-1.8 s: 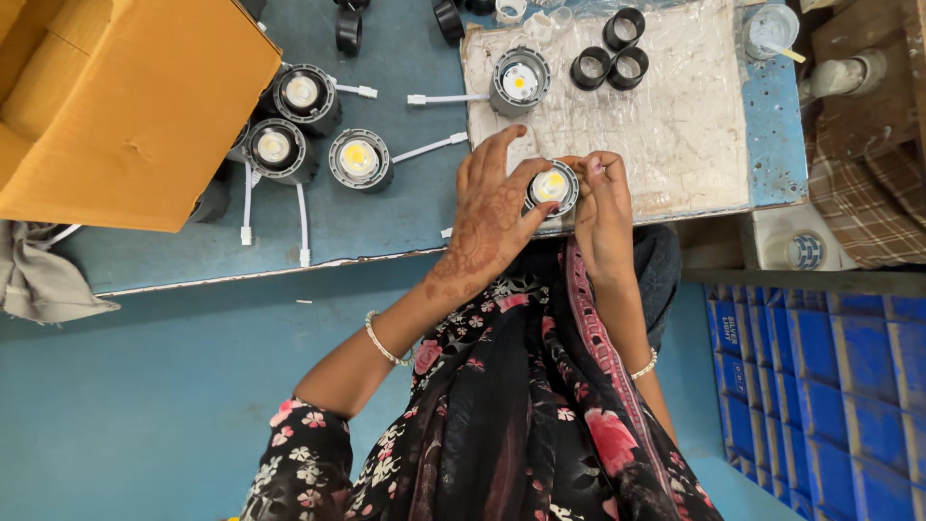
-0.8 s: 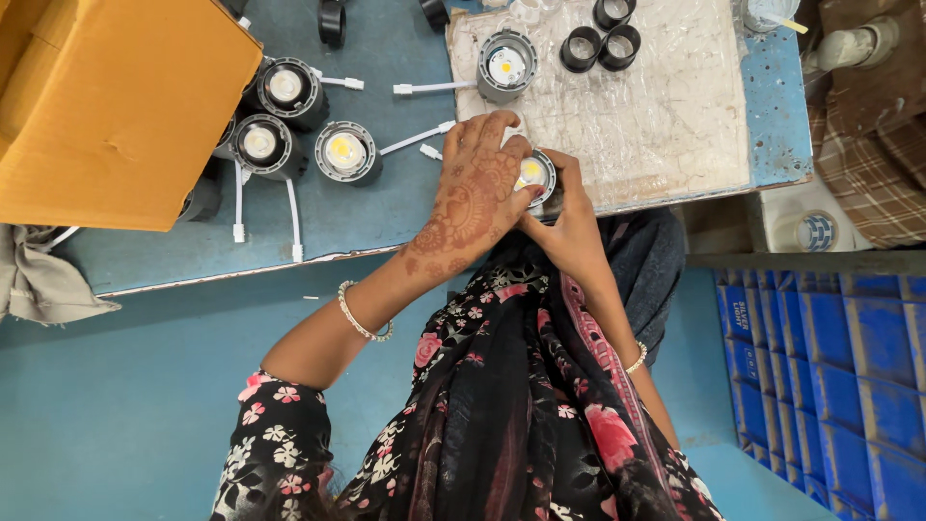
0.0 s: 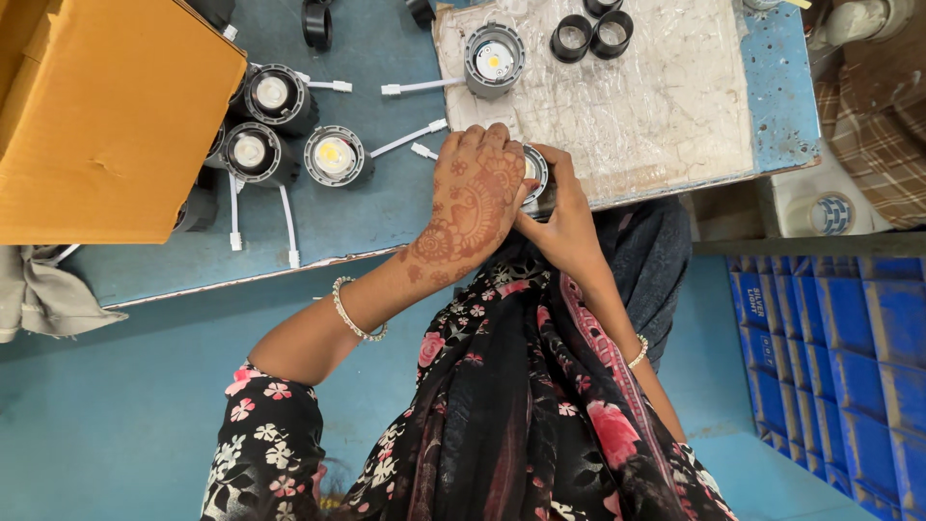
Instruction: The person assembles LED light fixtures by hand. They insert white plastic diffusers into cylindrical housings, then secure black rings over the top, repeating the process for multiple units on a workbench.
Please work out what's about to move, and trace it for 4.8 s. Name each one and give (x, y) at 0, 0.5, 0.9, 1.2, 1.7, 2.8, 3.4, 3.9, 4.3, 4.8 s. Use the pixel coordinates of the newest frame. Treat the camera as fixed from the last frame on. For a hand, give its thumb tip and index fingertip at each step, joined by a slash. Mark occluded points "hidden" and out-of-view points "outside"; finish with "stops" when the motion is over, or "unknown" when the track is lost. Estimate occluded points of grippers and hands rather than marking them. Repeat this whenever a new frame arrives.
grey cylindrical LED housing with white cable: (522, 174) (527, 174) (533, 175) (536, 175) (537, 176) (534, 178) (544, 171) (538, 162) (543, 160) (552, 161)
white translucent plastic diffuser: (523, 167) (525, 168) (530, 171) (535, 173) (537, 173) (532, 175) (542, 169) (538, 161) (543, 158) (552, 161)
left hand: (533, 187)/(513, 152) (535, 185)/(522, 142) (527, 194)/(535, 154) (534, 197)/(536, 157) (538, 195)/(536, 148) (531, 191)/(538, 156) (542, 186)/(546, 151) (527, 169)/(511, 120) (535, 164)/(516, 134) (543, 161)/(515, 138)
right hand: (507, 202)/(533, 148) (510, 205)/(537, 150) (516, 209)/(543, 153) (519, 209)/(548, 152) (524, 209)/(550, 152) (519, 212)/(546, 153) (543, 168)/(546, 149) (543, 161)/(548, 145) (547, 153)/(551, 135) (556, 153)/(558, 138)

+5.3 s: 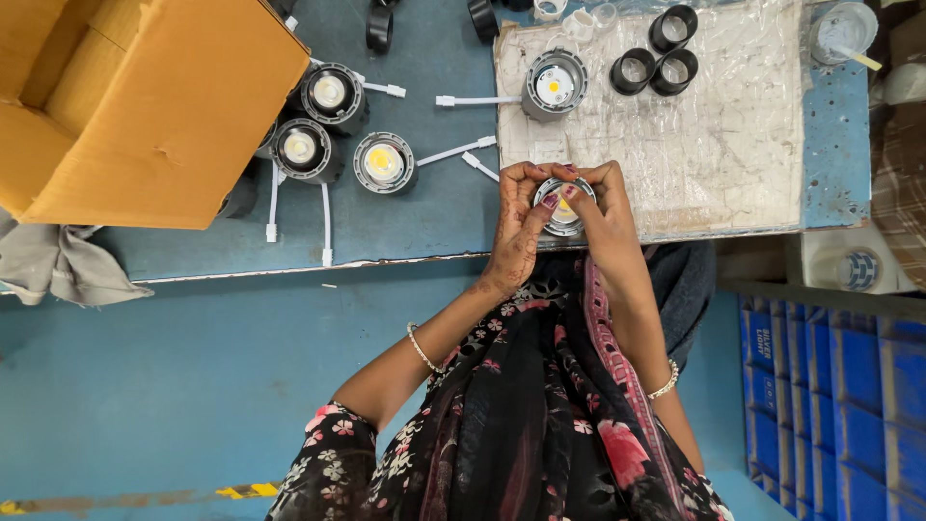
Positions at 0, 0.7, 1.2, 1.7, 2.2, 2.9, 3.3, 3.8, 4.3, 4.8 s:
left hand: (556, 206)/(543, 173) (557, 208)/(538, 175) (584, 242)/(536, 177) (585, 235)/(550, 154) (571, 242)/(563, 140) (563, 238)/(559, 142) (563, 237)/(558, 145) (574, 201)/(559, 147) (569, 200)/(558, 168) (571, 197)/(539, 179)
right hand: (570, 190)/(575, 183) (571, 189)/(581, 186) (584, 193)/(585, 184) (583, 232)/(570, 180) (571, 227)/(557, 182) (571, 222)/(552, 183) (574, 215)/(551, 183) (570, 222)/(561, 186) (584, 198)/(580, 171) (586, 196)/(583, 175)

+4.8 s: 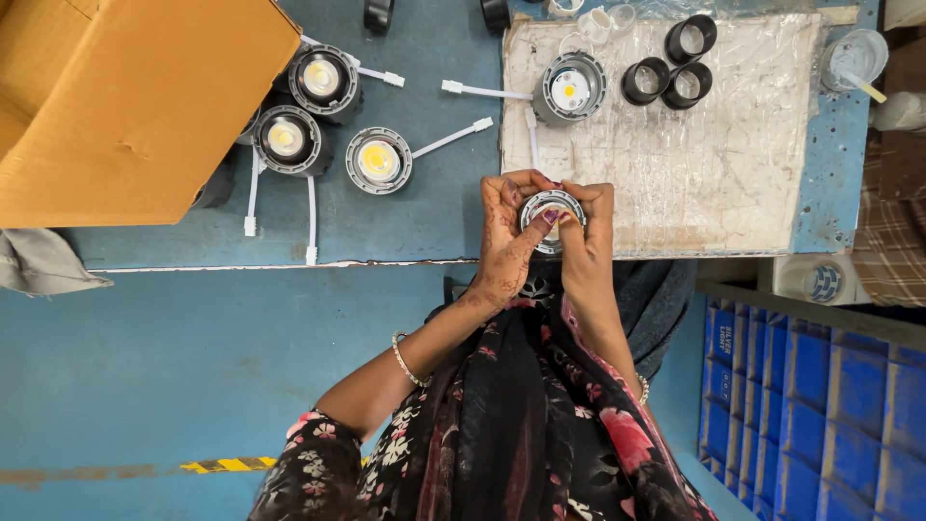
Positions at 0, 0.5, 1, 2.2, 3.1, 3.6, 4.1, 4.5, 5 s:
grey cylindrical LED housing with white cable: (551, 221) (553, 224) (559, 230) (547, 249) stops
white translucent plastic diffuser: (553, 221) (554, 224) (559, 230) (548, 247) (542, 244) (543, 247) (549, 254) (548, 250) (549, 246)
left hand: (552, 216)/(520, 195) (551, 218)/(528, 194) (558, 223)/(531, 207) (554, 274)/(552, 231) (547, 266)/(550, 224) (552, 264)/(544, 226) (551, 274)/(558, 232) (540, 270)/(550, 233) (544, 266)/(547, 225)
right hand: (567, 215)/(565, 192) (571, 216)/(560, 202) (574, 218)/(566, 203) (529, 246)/(580, 236) (522, 258)/(559, 216) stops

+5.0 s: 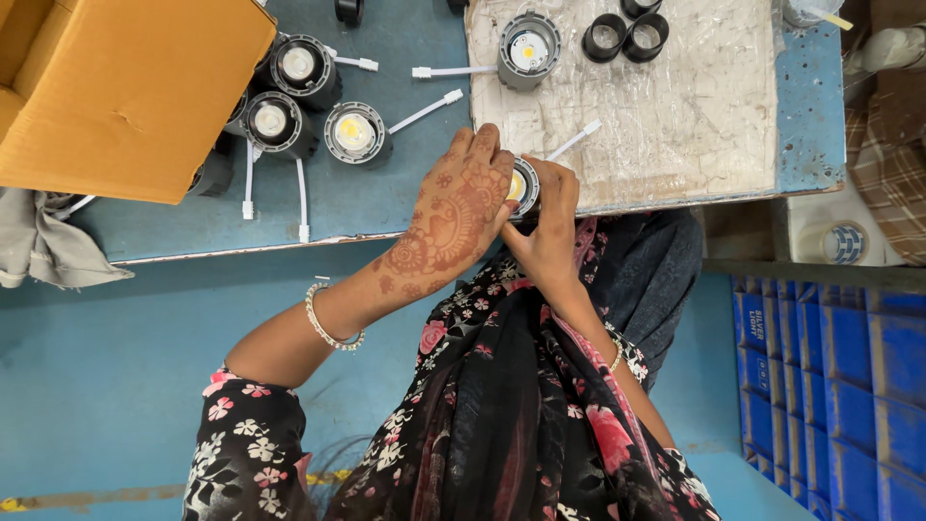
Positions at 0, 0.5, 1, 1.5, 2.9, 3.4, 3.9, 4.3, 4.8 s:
grey cylindrical LED housing with white cable: (511, 191) (512, 186) (519, 184) (517, 182) (529, 173) (552, 166) (549, 160) stops
white translucent plastic diffuser: (511, 185) (511, 182) (517, 185) (516, 182) (529, 173) (556, 159) (553, 153) stops
left hand: (510, 209)/(505, 160) (514, 205)/(503, 170) (519, 213)/(505, 174) (521, 223)/(508, 181) (540, 217)/(515, 173) (563, 201)/(561, 123) (567, 199)/(566, 115) (562, 197)/(559, 112) (560, 199)/(560, 115)
right hand: (498, 211)/(526, 158) (528, 186)/(521, 161) (520, 177)/(524, 162) (518, 172)/(523, 154) (531, 158)/(538, 154) (549, 182)/(562, 134) (556, 172)/(558, 130) stops

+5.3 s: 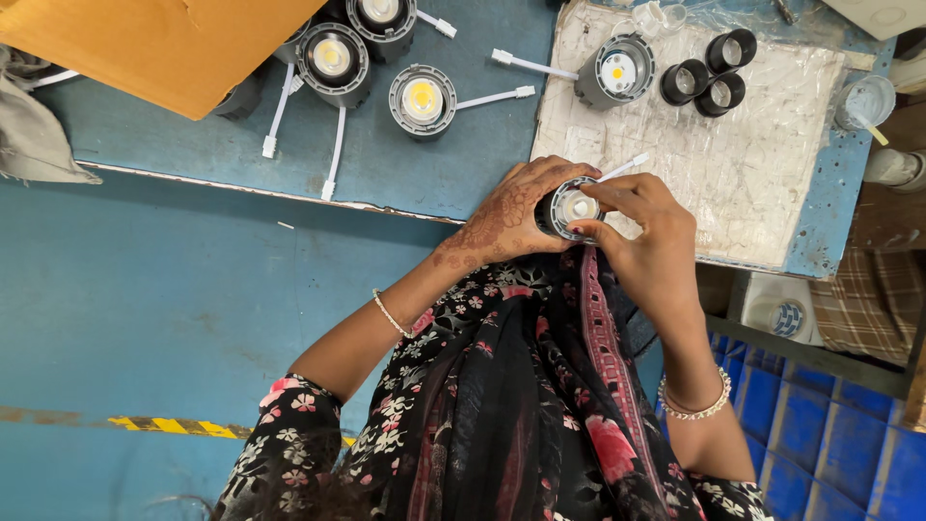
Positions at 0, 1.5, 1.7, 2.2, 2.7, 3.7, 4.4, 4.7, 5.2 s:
grey cylindrical LED housing with white cable: (572, 208) (574, 196) (570, 203) (549, 182) (522, 113) (516, 126) stops
grey cylindrical LED housing with white cable: (616, 72) (616, 72) (616, 72) (609, 87) (631, 191) (601, 213) (623, 209) (618, 188) (606, 189)
white translucent plastic diffuser: (580, 207) (577, 195) (572, 201) (551, 181) (541, 164) (519, 125) stops
small clear plastic lens: hidden hidden hidden hidden hidden (701, 107) (684, 173) (694, 167) hidden
left hand: (572, 248)/(595, 172) (568, 208)/(589, 171) (574, 216)/(587, 165) (568, 196)/(540, 126) (557, 120)/(538, 66) (580, 232)/(596, 167) (617, 231)/(621, 159) (622, 208)/(612, 139) (611, 208)/(601, 138)
right hand: (574, 225)/(587, 185) (578, 219)/(587, 187) (600, 212)/(607, 172) (582, 108)/(636, 47) (593, 180)/(660, 161) (685, 120)/(694, 95) (665, 173)/(685, 174) (681, 163)/(699, 162) (655, 88)/(673, 61)

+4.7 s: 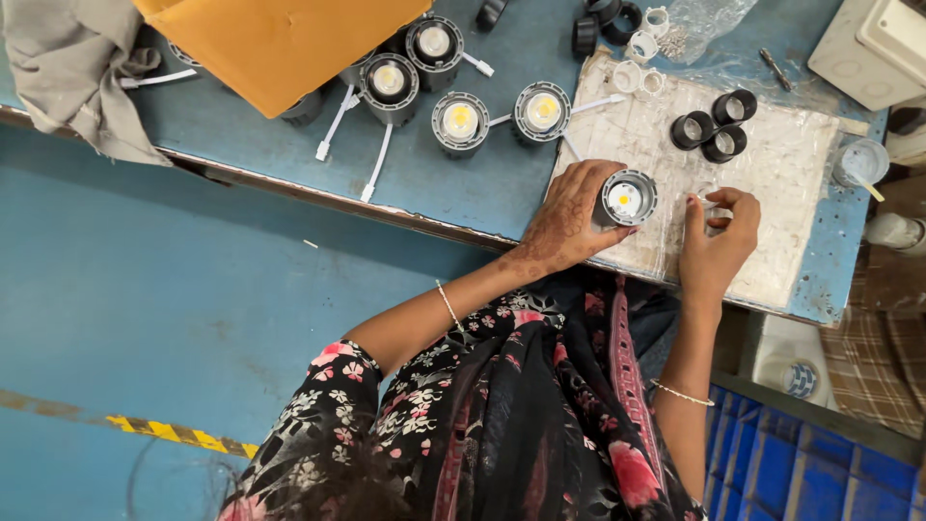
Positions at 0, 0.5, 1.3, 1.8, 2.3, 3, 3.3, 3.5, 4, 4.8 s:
grey cylindrical LED housing with white cable: (625, 200) (614, 200) (608, 214) (611, 218) (607, 218) (612, 218) (617, 215) stops
white plastic diffuser ring: (653, 82) (653, 82) (663, 185) (694, 191) (679, 202) (663, 200) (622, 208) (615, 208) (616, 201) (614, 200)
left hand: (630, 234)/(622, 165) (619, 233)/(612, 164) (612, 251)/(613, 169) (613, 255)/(614, 171) (606, 253)/(606, 174) (608, 251)/(613, 173) (616, 255)/(620, 158) (612, 247)/(615, 157) (611, 246)/(620, 163) (621, 247)/(621, 167)
right hand: (692, 198)/(709, 198) (666, 122)/(684, 97) (670, 201)/(683, 189) (713, 198)/(706, 179) (704, 219)/(686, 179) (667, 228)/(674, 184) (631, 236)/(630, 190) (624, 234)/(618, 191) stops

